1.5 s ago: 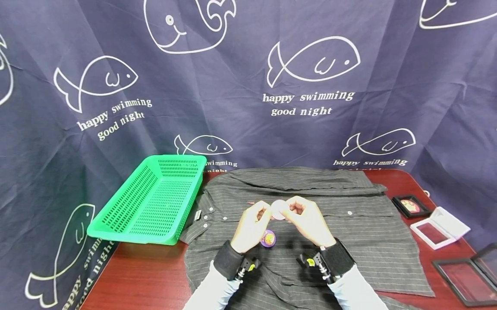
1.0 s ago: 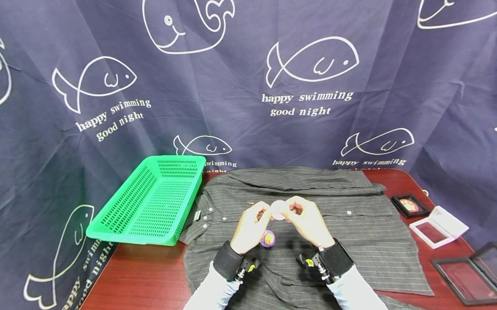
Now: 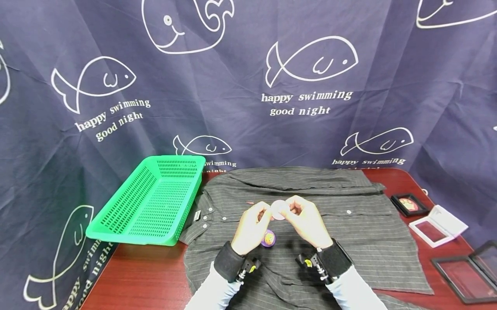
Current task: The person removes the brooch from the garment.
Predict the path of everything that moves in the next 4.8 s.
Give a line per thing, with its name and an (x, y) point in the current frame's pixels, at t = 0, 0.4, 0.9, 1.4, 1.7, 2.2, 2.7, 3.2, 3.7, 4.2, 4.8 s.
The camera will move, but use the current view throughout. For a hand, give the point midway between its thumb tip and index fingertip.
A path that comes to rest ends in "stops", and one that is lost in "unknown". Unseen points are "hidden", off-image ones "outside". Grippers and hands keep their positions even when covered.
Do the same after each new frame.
round red brooch: (280, 209) (279, 209) (278, 210) (277, 209) (275, 208) (271, 206) (270, 206) (271, 206) (273, 208) (279, 207) (303, 203)
right hand: (287, 212) (287, 212) (284, 211) (287, 208) (289, 206) (287, 207) (283, 209) (283, 211) (286, 212) (291, 210) (317, 207)

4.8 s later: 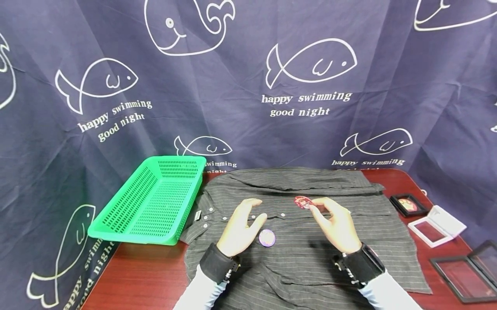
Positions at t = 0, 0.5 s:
round red brooch: (303, 202) (338, 204)
right hand: (317, 207) (350, 209)

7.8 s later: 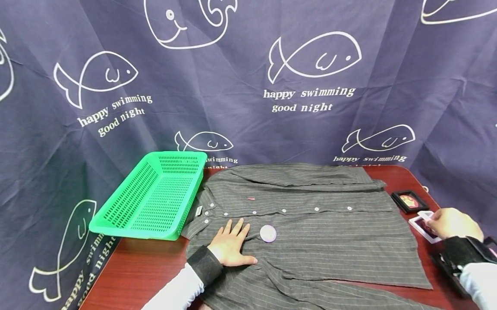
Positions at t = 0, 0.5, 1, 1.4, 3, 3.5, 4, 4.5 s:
white hinged display case: hidden (422, 223) (421, 222) (421, 221) (434, 227) stops

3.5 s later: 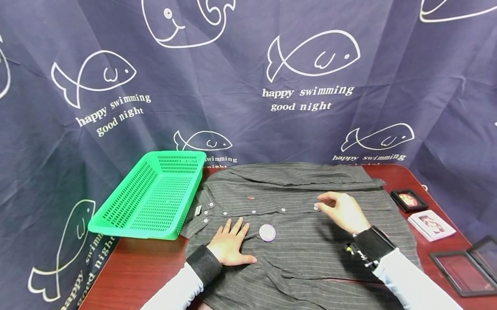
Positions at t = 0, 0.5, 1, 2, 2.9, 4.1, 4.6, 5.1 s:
right hand: (322, 203) (290, 211) (280, 226) (278, 233) (277, 233) (277, 228) (275, 230) (276, 233)

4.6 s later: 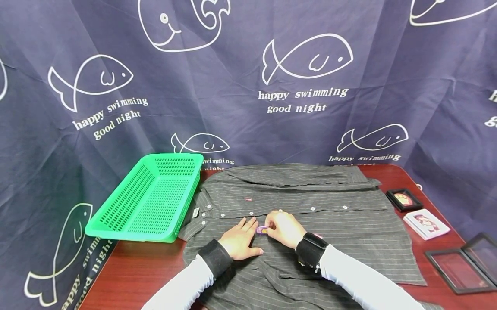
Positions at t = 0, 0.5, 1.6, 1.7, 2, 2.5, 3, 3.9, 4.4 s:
round purple brooch: (263, 228) (263, 232) (263, 234) (263, 234) (264, 236) (264, 237) (265, 241) stops
right hand: (272, 231) (273, 234) (273, 236) (273, 236) (273, 237) (272, 239) (275, 243) (275, 245) (272, 240)

